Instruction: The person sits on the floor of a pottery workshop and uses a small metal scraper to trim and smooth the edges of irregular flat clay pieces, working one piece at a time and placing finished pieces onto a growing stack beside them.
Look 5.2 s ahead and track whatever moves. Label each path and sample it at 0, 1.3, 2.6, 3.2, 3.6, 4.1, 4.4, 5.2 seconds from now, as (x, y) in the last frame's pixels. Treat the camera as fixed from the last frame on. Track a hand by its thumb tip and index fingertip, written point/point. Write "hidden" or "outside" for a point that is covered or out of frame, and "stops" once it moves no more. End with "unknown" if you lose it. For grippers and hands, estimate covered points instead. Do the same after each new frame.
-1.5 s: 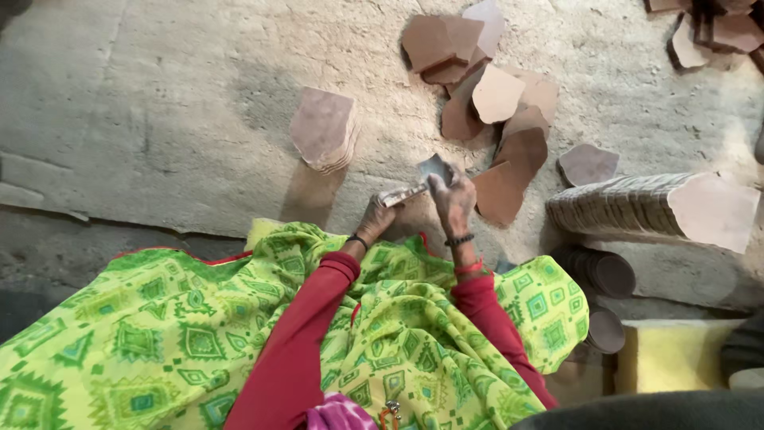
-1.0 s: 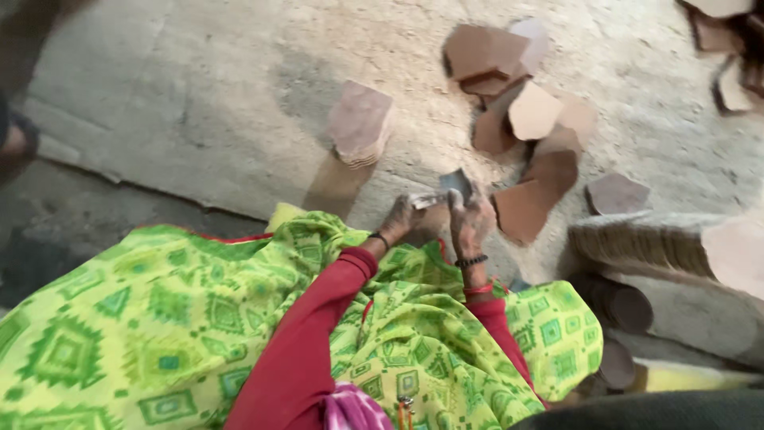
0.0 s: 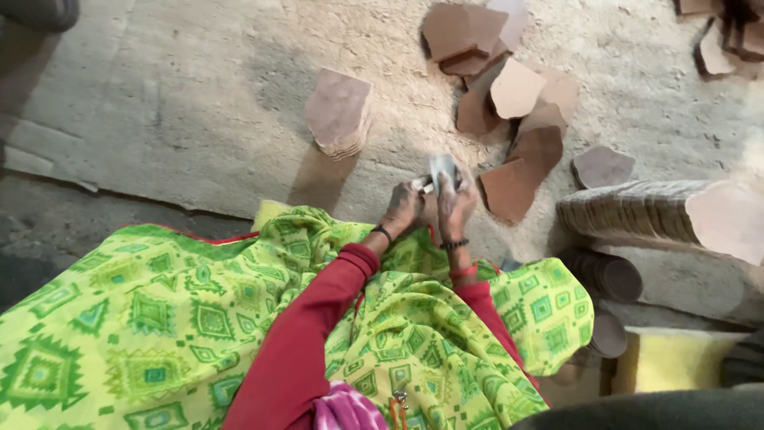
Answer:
small metal scraper: (443, 171) (449, 168) (460, 152) (456, 166) stops
flat irregular clay piece: (423, 185) (427, 182) (436, 178) (434, 178) (437, 176) (433, 175) (432, 181) (435, 182)
left hand: (423, 191)/(433, 179) (431, 182)/(435, 180) (440, 179)/(446, 173) (439, 181)/(444, 176) (438, 180)/(447, 175) (437, 178)/(447, 171) (439, 186)/(442, 178) (442, 186)/(446, 177)
right hand: (450, 167)/(463, 162) (444, 172)/(463, 159) (449, 163)/(466, 156) (454, 163)/(471, 157) (458, 162)/(477, 156) (457, 165)/(476, 158) (453, 172)/(469, 164) (452, 169)/(474, 155)

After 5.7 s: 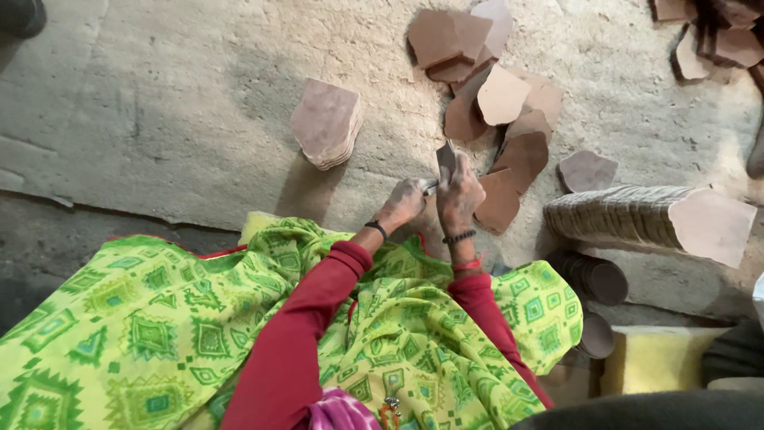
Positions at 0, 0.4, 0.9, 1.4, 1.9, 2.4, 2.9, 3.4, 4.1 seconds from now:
small metal scraper: (446, 159) (444, 159) (459, 171) (448, 173) (448, 172) (470, 170) (441, 168) (433, 175) (438, 165)
left hand: (427, 189)/(438, 181) (427, 184)/(435, 177) (421, 184)/(424, 177) (425, 183)/(436, 176) (435, 187)/(436, 176) (423, 178)/(421, 173) (422, 185)/(431, 179) (420, 188)/(422, 187) (420, 186)/(427, 179)
right hand: (443, 172)/(456, 161) (442, 172)/(454, 162) (455, 182)/(472, 170) (447, 174)/(456, 168) (447, 168)/(452, 169) (459, 181)/(477, 173) (438, 173)/(453, 166) (437, 175)/(452, 162) (432, 178)/(446, 166)

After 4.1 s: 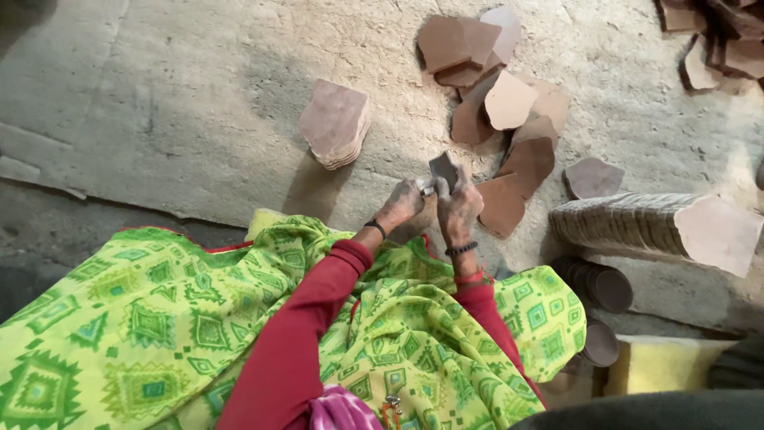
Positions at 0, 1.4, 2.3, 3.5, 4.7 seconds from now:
small metal scraper: (444, 170) (429, 183) (462, 170) (452, 184) (450, 178)
flat irregular clay piece: (424, 189) (410, 196) (424, 190) (426, 180) (411, 186)
left hand: (426, 190)/(433, 183) (416, 198)/(420, 194) (411, 197)/(425, 184) (427, 185)/(429, 179) (401, 196)/(417, 185)
right hand: (438, 182)/(452, 171) (432, 188)/(445, 183) (456, 178)/(478, 164) (461, 185)/(461, 181) (448, 177)/(459, 171)

